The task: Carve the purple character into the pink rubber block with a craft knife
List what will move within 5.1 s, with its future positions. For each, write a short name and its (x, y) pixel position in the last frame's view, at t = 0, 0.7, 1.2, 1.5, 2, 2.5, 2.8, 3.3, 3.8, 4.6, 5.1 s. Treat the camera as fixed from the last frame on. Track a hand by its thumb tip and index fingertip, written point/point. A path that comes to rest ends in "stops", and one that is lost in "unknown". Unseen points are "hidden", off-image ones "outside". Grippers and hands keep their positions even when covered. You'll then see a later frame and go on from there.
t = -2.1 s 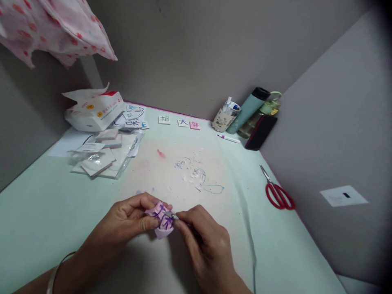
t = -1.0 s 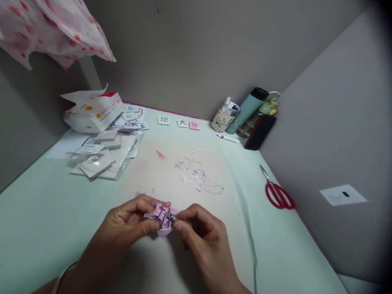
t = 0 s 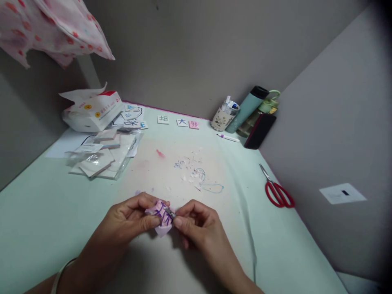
pink rubber block with purple character: (162, 217) (163, 218) (166, 228) (167, 239) (166, 237) (167, 231) (166, 224) (167, 221) (164, 223) (165, 231) (163, 233)
silver craft knife: (175, 216) (203, 216) (189, 219) (189, 222) (188, 228) (198, 210) (193, 209) (189, 213) (186, 216) (191, 226) (189, 225)
left hand: (163, 216)/(160, 215) (163, 218)/(156, 216) (168, 228)/(164, 226) (167, 240)/(164, 234) (170, 235)/(166, 235) (164, 227)/(166, 223) (166, 219)/(170, 213) (166, 223)/(169, 209) (163, 213)/(167, 210) (157, 232)/(160, 222) (165, 223)/(158, 230)
right hand: (171, 218)/(178, 222) (193, 198)/(199, 206) (169, 226)/(173, 228) (170, 227)/(180, 239) (178, 231)/(182, 242) (184, 208)/(195, 226) (179, 212)/(178, 217) (171, 218)/(185, 224) (166, 226)/(181, 226) (173, 214)/(179, 220) (174, 224)/(170, 226)

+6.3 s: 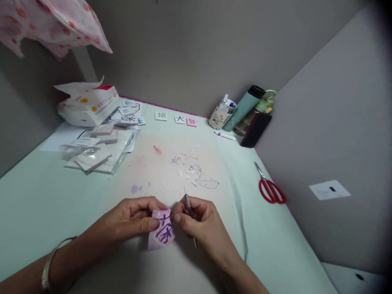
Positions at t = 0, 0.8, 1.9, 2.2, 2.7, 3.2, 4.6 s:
pink rubber block with purple character: (162, 229) (159, 222) (164, 226) (160, 223) (158, 219) (157, 219) (157, 224)
silver craft knife: (190, 216) (182, 206) (183, 226) (194, 211) (191, 217) (191, 220) (191, 224)
left hand: (160, 221)/(161, 223) (162, 211)/(163, 213) (160, 231)/(163, 226) (156, 225)/(159, 221) (157, 219)/(157, 217) (158, 219)/(157, 219) (157, 224)/(156, 221)
right hand: (171, 216)/(176, 220) (169, 208)/(171, 211) (168, 209)/(164, 213) (190, 190)/(176, 195) (179, 214)/(173, 213) (181, 215)/(171, 213) (180, 220)/(170, 218)

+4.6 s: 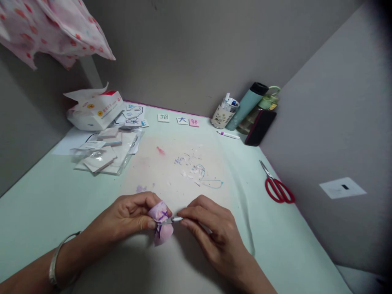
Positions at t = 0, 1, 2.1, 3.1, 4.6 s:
pink rubber block with purple character: (162, 223) (162, 225) (163, 219) (165, 208) (129, 167)
silver craft knife: (195, 223) (194, 225) (193, 221) (192, 203) (180, 176)
left hand: (161, 223)/(161, 220) (159, 226)/(161, 222) (163, 219)/(164, 217) (163, 206)/(171, 201) (128, 168)/(124, 162)
right hand: (184, 218)/(174, 217) (181, 221)/(171, 219) (184, 216)/(174, 213) (177, 206)/(176, 208) (170, 159)/(169, 166)

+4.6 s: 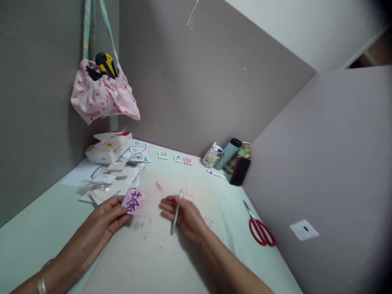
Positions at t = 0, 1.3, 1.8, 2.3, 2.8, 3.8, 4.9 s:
pink rubber block with purple character: (134, 202) (162, 220) (157, 223) (159, 220) stops
silver craft knife: (176, 212) (185, 226) (185, 219) (181, 225) (179, 225) (177, 223) (177, 222)
left hand: (136, 203)/(131, 196) (162, 235)/(161, 208) (157, 232)/(163, 208) (154, 229)/(166, 225) (156, 229)/(166, 225) (145, 238)/(165, 226) (149, 237)/(166, 226)
right hand: (170, 196)/(167, 202) (171, 218)/(170, 224) (185, 219)/(177, 220) (189, 227)/(179, 222) (186, 228)/(177, 222) (185, 228)/(176, 219) (184, 225)/(174, 220)

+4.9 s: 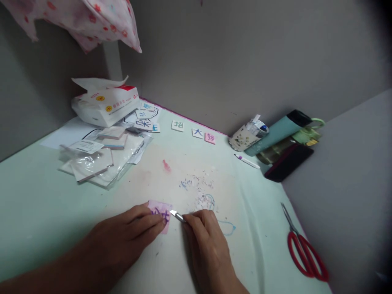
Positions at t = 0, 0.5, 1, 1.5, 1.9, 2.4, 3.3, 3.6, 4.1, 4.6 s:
silver craft knife: (185, 220) (184, 219) (183, 219) (181, 217) (182, 218) (185, 225) (182, 218) (182, 217) (182, 216) (184, 211)
right hand: (194, 226)/(180, 218) (193, 226)/(180, 218) (193, 226)/(179, 221) (191, 228)/(177, 222) (193, 223)/(179, 220) (198, 234)/(180, 225) (196, 227)/(179, 226) (196, 227)/(180, 225) (194, 229)/(178, 224) (191, 212)/(180, 213)

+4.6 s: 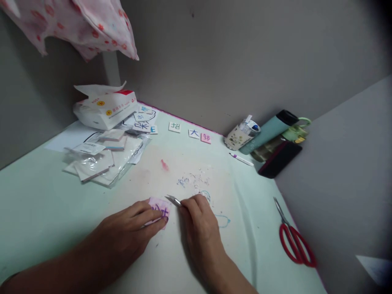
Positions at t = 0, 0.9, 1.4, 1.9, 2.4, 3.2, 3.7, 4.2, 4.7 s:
pink rubber block with purple character: (158, 212) (156, 220) (157, 223) (157, 224) (157, 223) (148, 192) (146, 196) (145, 199) (150, 210)
silver craft knife: (181, 205) (184, 209) (188, 208) (196, 221) (192, 225) (188, 209) (169, 263) (195, 213) (181, 231)
left hand: (141, 223)/(168, 221) (148, 223)/(158, 207) (150, 228)/(158, 209) (151, 233)/(155, 201) (149, 230)/(157, 198) (142, 212)/(150, 186) (144, 205)/(148, 184) (143, 207)/(145, 184) (145, 219)/(153, 196)
right hand: (187, 206)/(178, 208) (171, 214)/(169, 217) (174, 216)/(171, 219) (175, 214)/(173, 215) (167, 224)/(168, 207) (186, 211)/(177, 206) (165, 238)/(161, 235) (192, 198)/(189, 196) (183, 233)/(175, 229)

